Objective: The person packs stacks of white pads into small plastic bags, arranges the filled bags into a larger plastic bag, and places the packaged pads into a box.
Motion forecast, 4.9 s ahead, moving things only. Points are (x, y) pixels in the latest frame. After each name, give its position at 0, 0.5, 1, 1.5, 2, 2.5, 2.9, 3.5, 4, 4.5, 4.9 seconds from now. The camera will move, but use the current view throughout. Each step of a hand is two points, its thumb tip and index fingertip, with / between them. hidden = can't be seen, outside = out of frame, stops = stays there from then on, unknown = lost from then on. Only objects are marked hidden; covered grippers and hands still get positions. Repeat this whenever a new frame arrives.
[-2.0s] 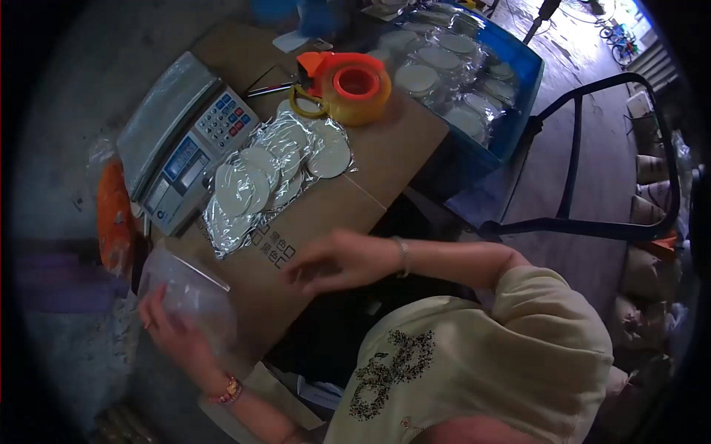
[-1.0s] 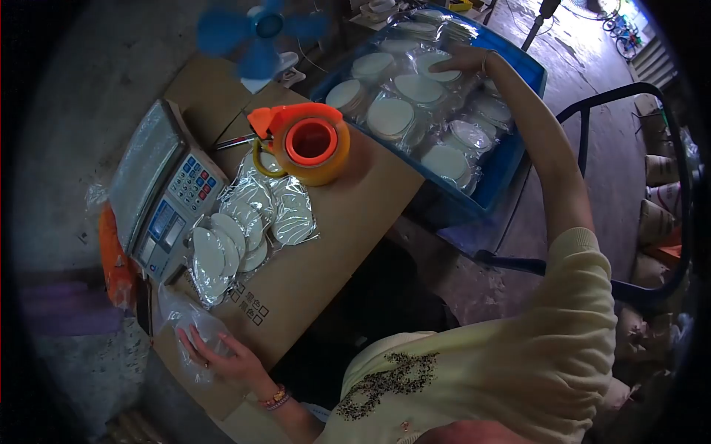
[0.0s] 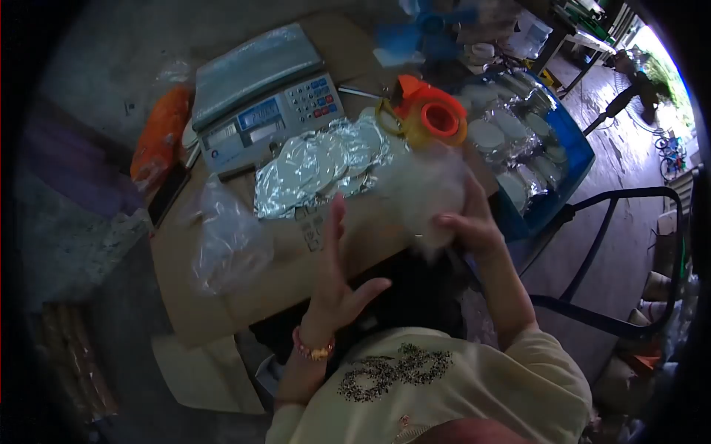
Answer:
stack of wrapped white pads: (424, 198) (277, 252) (273, 253) (303, 246) (324, 230) (337, 221) (335, 223) (335, 227) (332, 238) (309, 242) (310, 238)
left hand: (384, 266)/(337, 204) (340, 259)/(242, 208) (346, 254)/(249, 210) (339, 251)/(299, 203) (297, 191)/(297, 167) (260, 193)/(261, 175) (314, 283)/(315, 255) (285, 234)/(297, 233) (327, 229)/(322, 215) (352, 257)/(284, 207) (363, 267)/(283, 207)

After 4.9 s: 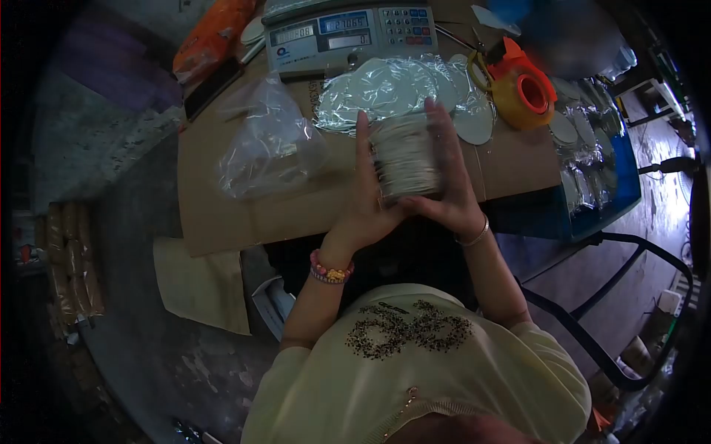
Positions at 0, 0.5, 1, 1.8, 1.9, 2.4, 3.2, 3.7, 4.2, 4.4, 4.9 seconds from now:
large clear plastic bag: (267, 144) (267, 144) (267, 144) (327, 137) (361, 115) (370, 159) (283, 159) (268, 162) stops
stack of wrapped white pads: (405, 158) (422, 168) (429, 144) (393, 126) (378, 104) (358, 142) (242, 126) (231, 120) stops
left hand: (429, 211)/(357, 119) (389, 194)/(404, 101) (245, 167)/(208, 144) (361, 203)/(388, 187) (345, 196)/(355, 179) (421, 261)/(440, 254) (354, 249)/(358, 242) (274, 290)/(263, 281) (433, 177)/(448, 173) stops
right hand: (399, 209)/(441, 108) (447, 217)/(441, 89) (432, 132)/(429, 103) (361, 155)/(384, 102) (400, 121)/(386, 100) (357, 142)/(376, 106) (236, 129)/(254, 114) (315, 218)/(304, 190) (596, 142)/(596, 142) (573, 143)/(577, 135) (579, 132)/(588, 141)

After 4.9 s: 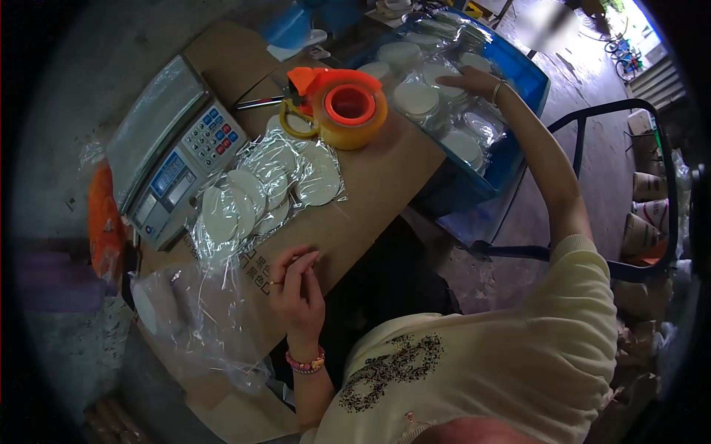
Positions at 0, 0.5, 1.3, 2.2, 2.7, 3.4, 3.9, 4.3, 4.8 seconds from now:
stack of wrapped white pads: (442, 80) (512, 98) (277, 263) (250, 309) (247, 309) (255, 312) (264, 306) (235, 312) (239, 307)
left hand: (306, 266)/(311, 255) (292, 272)/(290, 259) (257, 252)/(236, 236) (310, 295)/(213, 262) (307, 291)/(213, 263) (251, 302)/(249, 300) (258, 302)/(253, 296) (292, 296)/(205, 268) (301, 284)/(207, 279)
right hand: (437, 82)/(456, 79) (527, 89)/(508, 75) (313, 215)/(297, 197) (292, 308)/(263, 203) (293, 307)/(261, 202) (304, 303)/(264, 220) (306, 300)/(264, 223) (274, 315)/(232, 205) (290, 319)/(257, 207)

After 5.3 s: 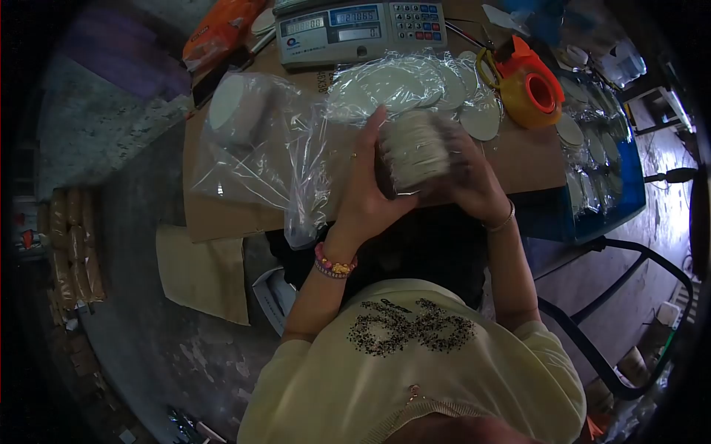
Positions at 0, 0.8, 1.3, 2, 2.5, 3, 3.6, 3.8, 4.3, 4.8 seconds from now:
large clear plastic bag: (267, 150) (224, 165) (203, 154) (254, 141) (253, 152) (267, 153) (294, 146) stops
stack of wrapped white pads: (238, 108) (238, 108) (238, 108) (238, 108) (238, 108) (238, 108) (243, 98) (244, 93) (243, 102) (243, 102)
stack of wrapped white pads: (416, 151) (335, 203) (235, 130) (223, 155) (225, 157) (217, 162) (221, 161) stops
left hand: (417, 188)/(373, 106) (282, 190)/(263, 155) (250, 212)/(232, 207) (327, 201)/(316, 194) (325, 222)/(311, 223) (317, 241)/(306, 239) (224, 95)/(207, 98) (233, 101)/(220, 106) (223, 108)/(228, 87) (408, 124)/(421, 98)
right hand: (430, 188)/(445, 111) (316, 190)/(316, 162) (239, 111)/(241, 105) (217, 158)/(234, 123) (235, 167)/(244, 136) (235, 178)/(245, 148) (249, 103)/(262, 108) (258, 109)/(263, 101) (547, 161)/(540, 154) (576, 191)/(573, 187)

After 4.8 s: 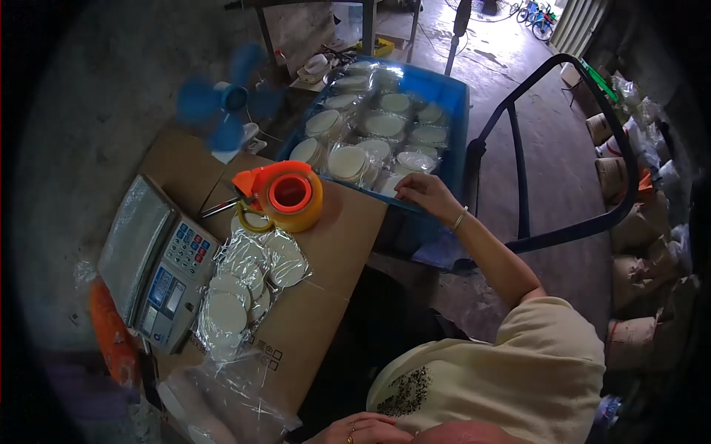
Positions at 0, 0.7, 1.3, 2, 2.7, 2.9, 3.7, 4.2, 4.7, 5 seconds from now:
stack of wrapped white pads: (347, 163) (347, 163) (347, 163) (347, 163) (344, 163) (345, 163) (348, 160) (344, 233) (268, 354) (276, 349)
left hand: (238, 376)/(227, 348) (352, 401)/(346, 375) (410, 402)/(413, 383) (399, 438)/(391, 432) outside/(398, 438) outside/(402, 434) outside (334, 358)/(256, 337) (311, 345)/(218, 359) (306, 344)/(238, 335)
right hand: (401, 190)/(396, 189) (400, 192)/(397, 191) (400, 192)/(397, 190) (401, 170)/(394, 170) (340, 170)/(365, 157) (341, 172)/(363, 159) (348, 176)/(355, 139) (367, 242)/(349, 195) (304, 380)/(241, 297) (303, 373)/(249, 304)

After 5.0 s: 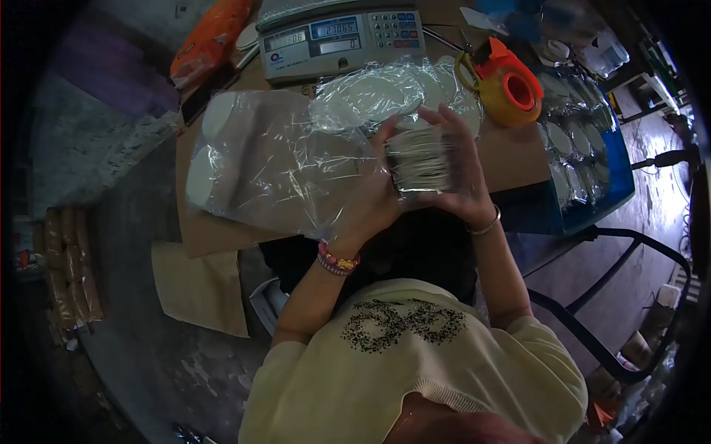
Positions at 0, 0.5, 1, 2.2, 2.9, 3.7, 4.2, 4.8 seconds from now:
stack of wrapped white pads: (420, 159) (415, 152) (418, 153) (475, 135) (475, 140) (434, 146) (402, 151) (395, 152)
left hand: (426, 186)/(390, 117) (426, 187)/(396, 120) (430, 191)/(402, 135) (376, 103)/(330, 64) (353, 84)/(335, 68) (423, 181)/(397, 116) (420, 196)/(355, 108) (404, 194)/(370, 109)
right hand: (419, 199)/(443, 107) (429, 191)/(444, 100) (415, 176)/(435, 120) (505, 137)/(479, 115) (510, 139)/(461, 113) (445, 171)/(463, 101) (404, 197)/(435, 95) (396, 196)/(432, 89)

